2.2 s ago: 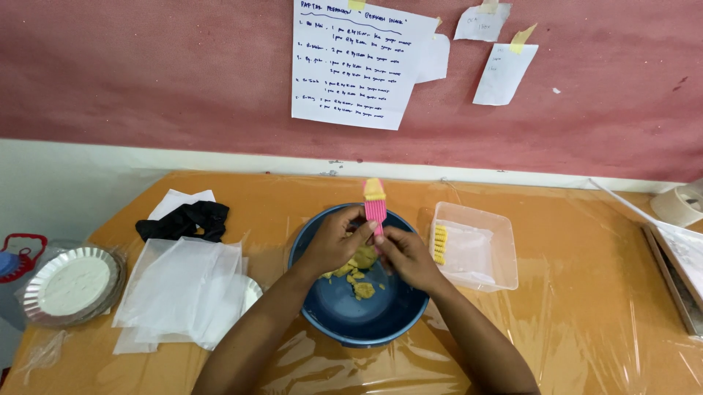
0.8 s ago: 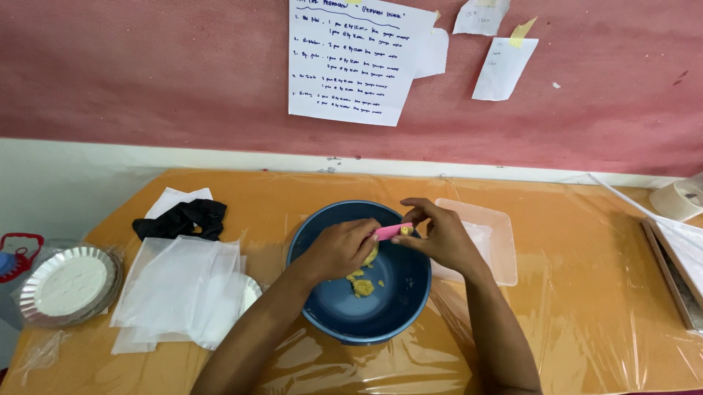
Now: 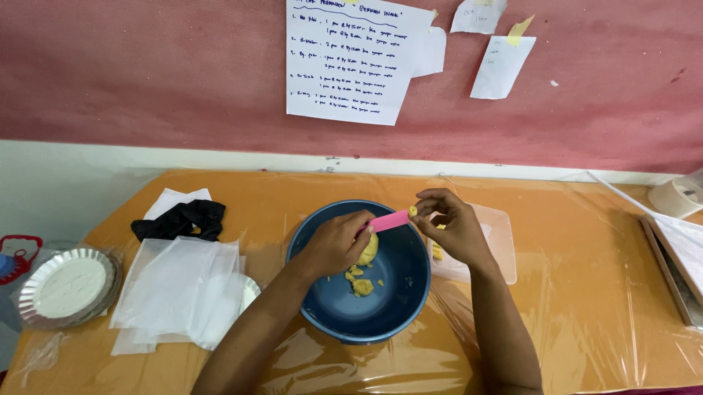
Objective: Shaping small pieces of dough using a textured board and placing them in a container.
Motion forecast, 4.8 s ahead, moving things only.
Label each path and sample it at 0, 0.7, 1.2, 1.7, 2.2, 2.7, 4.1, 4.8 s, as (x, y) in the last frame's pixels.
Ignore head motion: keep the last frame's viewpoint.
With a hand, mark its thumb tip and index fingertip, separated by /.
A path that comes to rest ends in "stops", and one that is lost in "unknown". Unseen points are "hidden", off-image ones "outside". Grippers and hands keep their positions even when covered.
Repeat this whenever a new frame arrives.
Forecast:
pink ridged shaping board: (389, 221) (382, 209) (383, 210) (383, 209) (382, 210) (382, 209) (354, 198) (363, 210)
small ridged yellow dough curl: (413, 211) (456, 201) hidden hidden hidden (439, 257) hidden hidden
small yellow dough lump: (362, 286) (362, 286) (362, 286) (362, 286) (362, 286) (362, 286) (374, 220) (372, 225)
left hand: (370, 227)/(375, 230) (364, 219)/(371, 221) (365, 220)/(371, 221) (364, 218)/(369, 222) (364, 218)/(370, 221) (366, 221)/(370, 219) (377, 236)/(367, 208) (378, 230)/(356, 228)
right hand: (414, 223)/(419, 196) (457, 211)/(455, 197) (444, 262)/(438, 253) (440, 264)/(437, 256) (438, 264)/(437, 260) (445, 246)/(438, 239) (379, 229)/(385, 210) (377, 232)/(381, 219)

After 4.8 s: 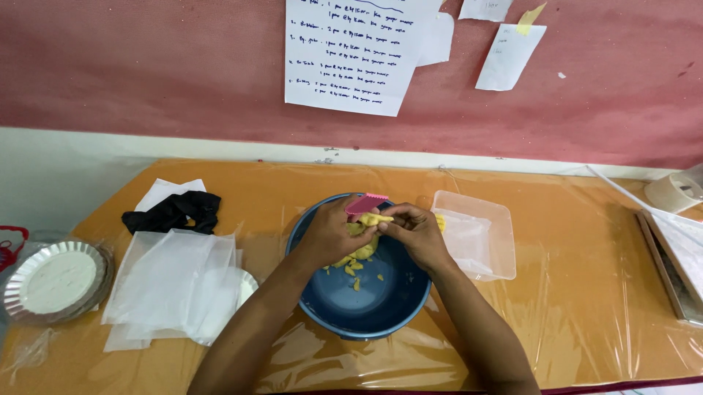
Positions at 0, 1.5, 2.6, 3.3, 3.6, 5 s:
pink ridged shaping board: (366, 204) (333, 185) (364, 210) (369, 215) (359, 205) (373, 213)
small yellow dough lump: (375, 219) (407, 204) (387, 215) (390, 221) (404, 206) (382, 220)
left hand: (381, 225)/(359, 223) (359, 215)/(350, 206) (382, 224)/(383, 203) (381, 226)/(364, 228) (374, 225)/(364, 222) (370, 236)/(368, 224)
right hand: (378, 226)/(382, 213) (408, 203)/(415, 200) (387, 217)/(390, 208) (380, 225)/(386, 216) (399, 207)/(406, 204) (381, 223)/(382, 217)

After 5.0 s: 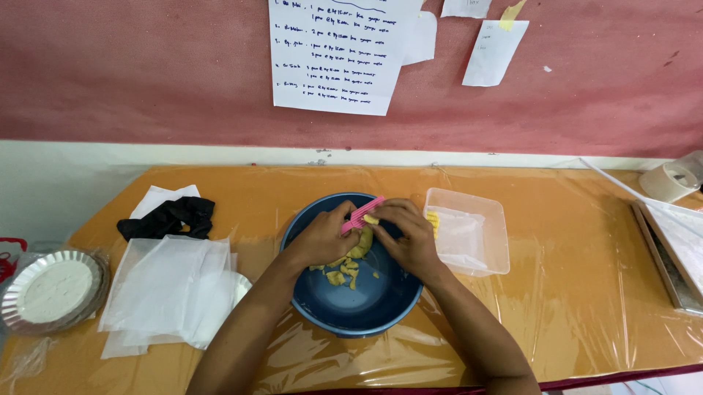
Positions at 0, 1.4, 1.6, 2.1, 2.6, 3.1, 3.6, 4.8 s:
pink ridged shaping board: (364, 213) (371, 211) (374, 203) (396, 218) stops
small yellow dough lump: (370, 219) (367, 214) (368, 208) (393, 223) (394, 223) (393, 225) (395, 224) (390, 228)
left hand: (361, 236)/(359, 224) (363, 214)/(355, 233) (358, 208)/(359, 231) (368, 249)/(379, 233) (369, 252)/(380, 233) (369, 250)/(380, 231) (370, 250)/(380, 231) (374, 238)/(382, 227)
right hand: (370, 222)/(370, 216) (376, 223)/(388, 186) (384, 218)/(382, 195) (390, 218)/(381, 236) (383, 222)/(378, 235) (384, 226)/(377, 236) (380, 227)/(382, 243) (383, 229)/(377, 240)

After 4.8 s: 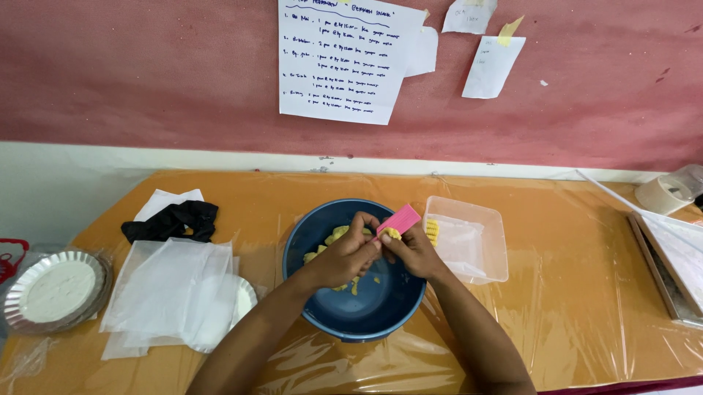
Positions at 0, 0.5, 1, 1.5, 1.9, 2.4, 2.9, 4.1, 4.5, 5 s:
left hand: (376, 242)/(384, 231) (376, 229)/(381, 231) (377, 231)/(380, 244) (388, 236)/(382, 251) (387, 243)/(381, 250) (386, 238)/(375, 254) (385, 233)/(373, 255) (387, 236)/(375, 253) (382, 235)/(378, 257) (382, 237)/(379, 257)

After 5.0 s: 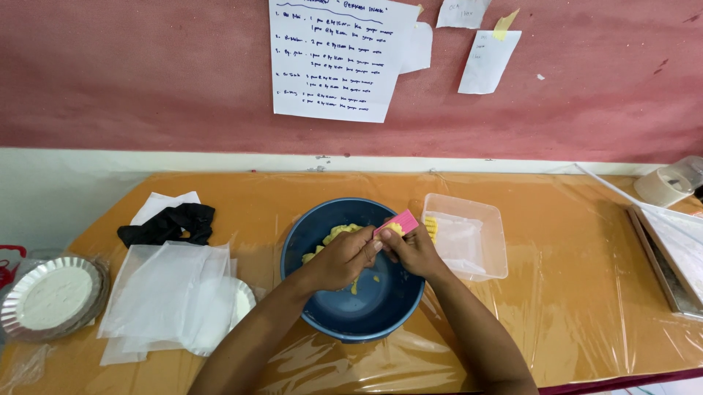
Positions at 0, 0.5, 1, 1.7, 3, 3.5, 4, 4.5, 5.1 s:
pink ridged shaping board: (397, 226) (397, 224) (399, 226) (401, 229) (398, 233) (387, 254) (383, 254) (386, 249) (400, 246)
small yellow dough lump: (393, 229) (393, 229) (397, 228) (400, 229) (393, 235) (383, 255) (379, 255) (382, 253) (395, 250)
left hand: (379, 237)/(376, 257) (380, 240)/(379, 257) (380, 242)/(381, 257) (384, 243)/(383, 259) (381, 247)/(376, 262) (369, 260)/(356, 272) (364, 260)/(355, 273) (369, 259)/(364, 273) (384, 255)/(380, 273)
right hand: (383, 228)/(381, 245) (379, 232)/(383, 245) (386, 226)/(384, 244) (389, 224)/(389, 242) (387, 241)/(403, 204) (392, 264)/(383, 246) (388, 259)/(379, 241) (403, 265)/(392, 225) (393, 243)/(397, 254)

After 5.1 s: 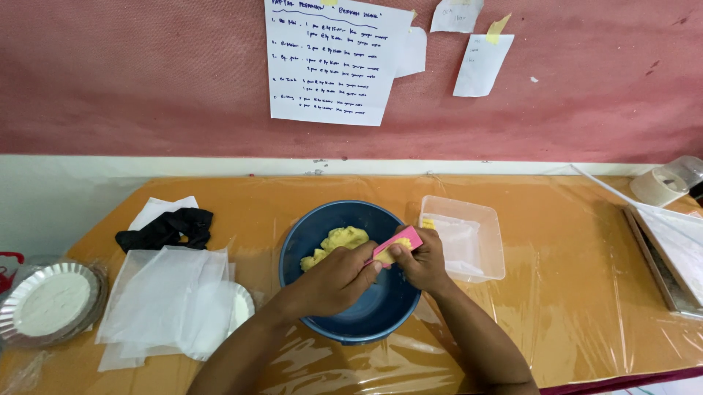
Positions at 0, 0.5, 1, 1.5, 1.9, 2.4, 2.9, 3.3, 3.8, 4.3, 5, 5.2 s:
pink ridged shaping board: (397, 246) (399, 247) (395, 245) (382, 257) (382, 255) (398, 247) (396, 247) (391, 247) (389, 244) (389, 248) stops
left hand: (381, 255)/(377, 273) (378, 256)/(376, 273) (377, 255)/(372, 272) (366, 261)/(355, 280) (366, 260)/(359, 279) (381, 260)/(376, 275) (378, 259)/(375, 269) (375, 257)/(370, 270) (368, 255)/(371, 266) (367, 258)/(368, 273) (377, 265)/(374, 276) (376, 263)/(373, 277)
right hand: (390, 243)/(394, 254) (395, 238)/(393, 259) (399, 234)/(388, 254) (388, 264)/(384, 240) (394, 257)/(390, 244) (401, 240)/(388, 236) (399, 235)/(387, 248) (407, 230)/(386, 245) (399, 233)/(397, 255) (408, 252)/(402, 264) (412, 229)/(398, 259) (414, 230)/(397, 258)

